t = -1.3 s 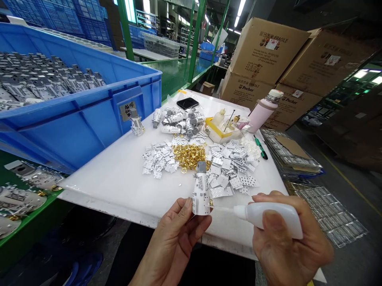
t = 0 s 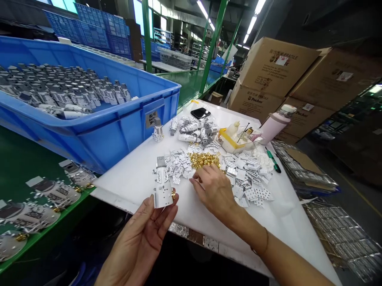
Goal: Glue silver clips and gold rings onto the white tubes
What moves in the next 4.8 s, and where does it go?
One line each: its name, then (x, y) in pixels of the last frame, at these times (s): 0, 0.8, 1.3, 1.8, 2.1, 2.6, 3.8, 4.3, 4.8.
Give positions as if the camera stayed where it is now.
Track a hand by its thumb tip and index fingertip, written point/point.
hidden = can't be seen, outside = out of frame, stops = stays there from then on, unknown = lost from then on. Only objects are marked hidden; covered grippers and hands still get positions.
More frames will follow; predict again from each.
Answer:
white tube model with grey top: (162, 184) (172, 183) (197, 181) (201, 182) (201, 182) (202, 182) (203, 183) (212, 189) (210, 194)
left hand: (155, 199)/(160, 188) (165, 196)/(167, 193) (191, 191)/(193, 195) (196, 192)/(196, 199) (196, 193)/(197, 200) (197, 193)/(197, 203) (196, 194)/(195, 204) (202, 195)/(205, 208) (215, 220)/(206, 208)
right hand: (195, 177)/(195, 180) (207, 187)/(202, 194) (221, 198)/(219, 199) (218, 199)/(214, 199) (217, 200)/(214, 198) (219, 201)/(216, 199) (219, 205)/(213, 200) (214, 206)/(207, 195) (214, 216)/(210, 203)

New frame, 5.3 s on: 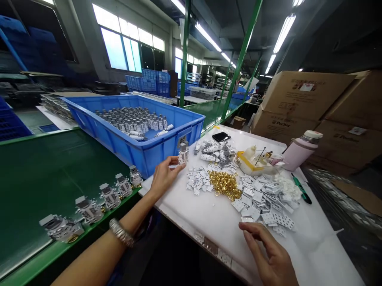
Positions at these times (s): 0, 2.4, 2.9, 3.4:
right hand: (247, 236)/(242, 228) outside unknown

